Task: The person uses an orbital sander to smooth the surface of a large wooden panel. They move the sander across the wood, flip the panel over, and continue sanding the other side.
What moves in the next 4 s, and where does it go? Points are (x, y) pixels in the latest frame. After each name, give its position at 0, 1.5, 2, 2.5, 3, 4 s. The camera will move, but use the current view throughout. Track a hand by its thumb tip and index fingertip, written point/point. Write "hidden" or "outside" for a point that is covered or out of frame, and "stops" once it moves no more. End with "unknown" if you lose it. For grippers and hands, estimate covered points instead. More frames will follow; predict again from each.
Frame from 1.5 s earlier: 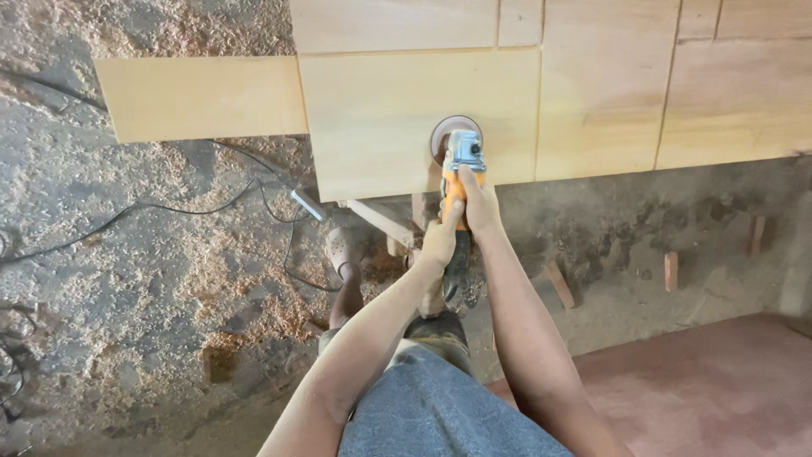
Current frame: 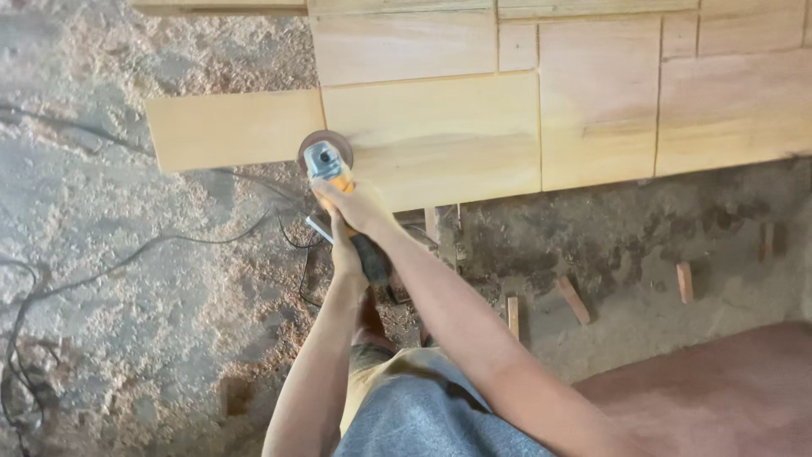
orange and black corded disc sander: (339, 188) (604, 218) (563, 200) (526, 194) (521, 184) (474, 164)
left hand: (337, 209)/(365, 212) (434, 333)/(418, 338) (419, 332)/(404, 336) (417, 318)/(404, 324) (271, 260)/(269, 265) (211, 250)/(198, 262)
right hand: (326, 185)/(335, 198) (588, 214)/(590, 208) (550, 197)/(554, 191) (513, 194)/(519, 188) (505, 184)/(510, 178) (457, 171)/(460, 159)

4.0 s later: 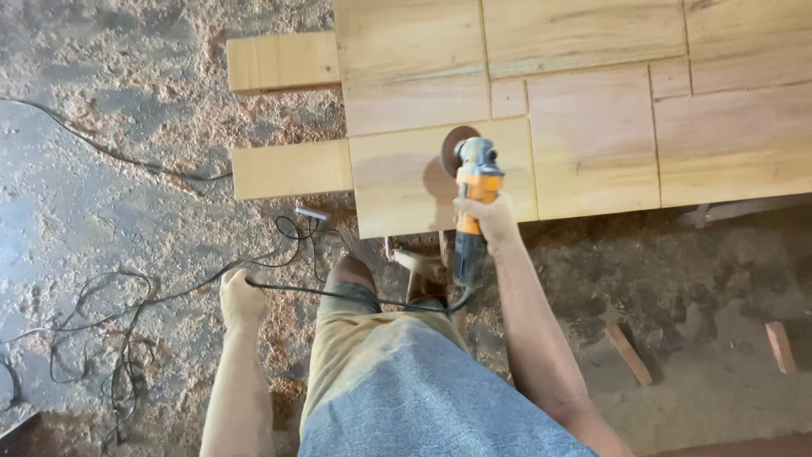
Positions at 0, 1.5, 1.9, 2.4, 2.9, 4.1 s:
orange and black corded disc sander: (475, 197) (492, 184) (412, 187) (366, 205) (497, 202) (458, 219)
left hand: (264, 269)/(254, 279) (461, 219)/(465, 225) (400, 211)/(429, 222) (368, 229)/(392, 225) (485, 214)/(496, 245) (455, 241)/(469, 248)
right hand: (458, 203)/(463, 192) (473, 188)/(482, 185) (391, 198)/(405, 187) (344, 202)/(366, 199) (491, 188)/(489, 201) (440, 203)/(445, 208)

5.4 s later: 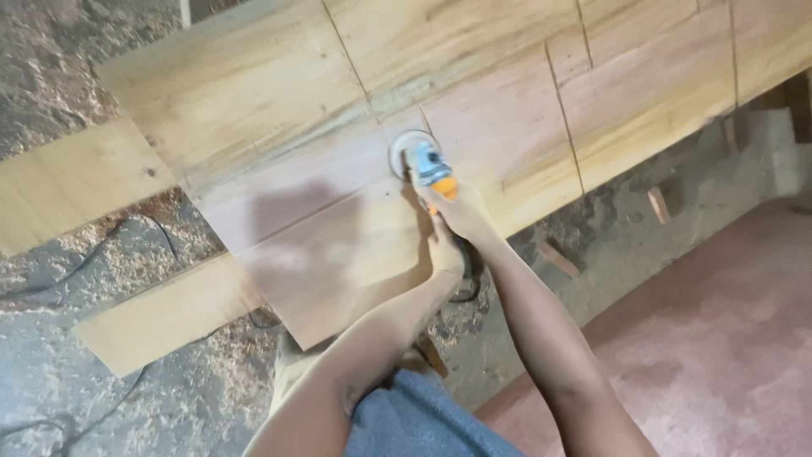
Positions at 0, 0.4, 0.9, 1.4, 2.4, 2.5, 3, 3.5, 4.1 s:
orange and black corded disc sander: (440, 194) (432, 197) (417, 193) (471, 145) (303, 201) (319, 195) (346, 184) (246, 233) (435, 181)
left hand: (435, 215)/(451, 218) (425, 217)/(434, 219) (409, 221)/(412, 213) (458, 162)/(455, 155) (321, 227)/(326, 210) (331, 224)/(340, 207) (340, 209)/(371, 205) (270, 254)/(277, 232) (433, 196)/(457, 219)
right hand: (422, 191)/(425, 193) (420, 189)/(418, 190) (403, 189)/(405, 195) (460, 134)/(457, 147) (282, 216)/(297, 202) (292, 208)/(303, 195) (319, 189)/(337, 199) (202, 261)/(235, 242) (425, 167)/(424, 183)

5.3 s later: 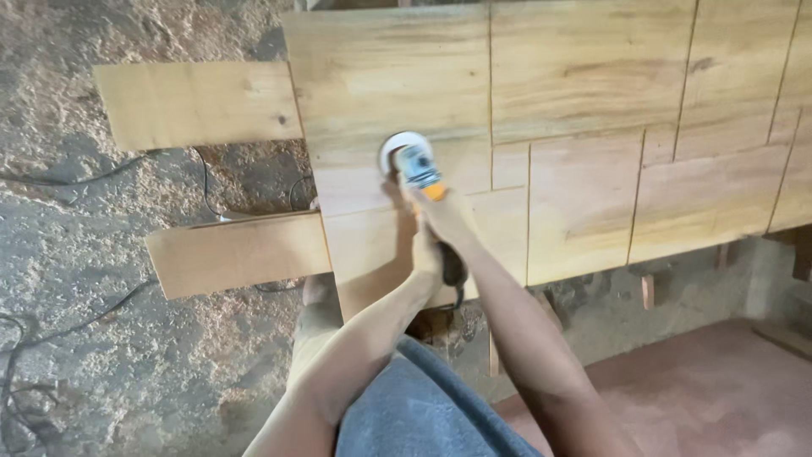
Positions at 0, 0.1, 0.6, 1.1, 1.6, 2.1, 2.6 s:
orange and black corded disc sander: (430, 197) (457, 196) (379, 194) (501, 157) (467, 159) (371, 155) (379, 156)
left hand: (418, 214)/(447, 213) (445, 210)/(468, 224) (373, 218)/(388, 206) (492, 171)/(501, 205) (455, 175)/(477, 198) (369, 182)/(399, 178) (373, 179)/(404, 173)
right hand: (410, 190)/(417, 204) (443, 185)/(441, 201) (362, 193)/(375, 204) (500, 140)/(488, 162) (458, 142)/(451, 162) (356, 147)/(369, 162) (359, 147)/(372, 162)

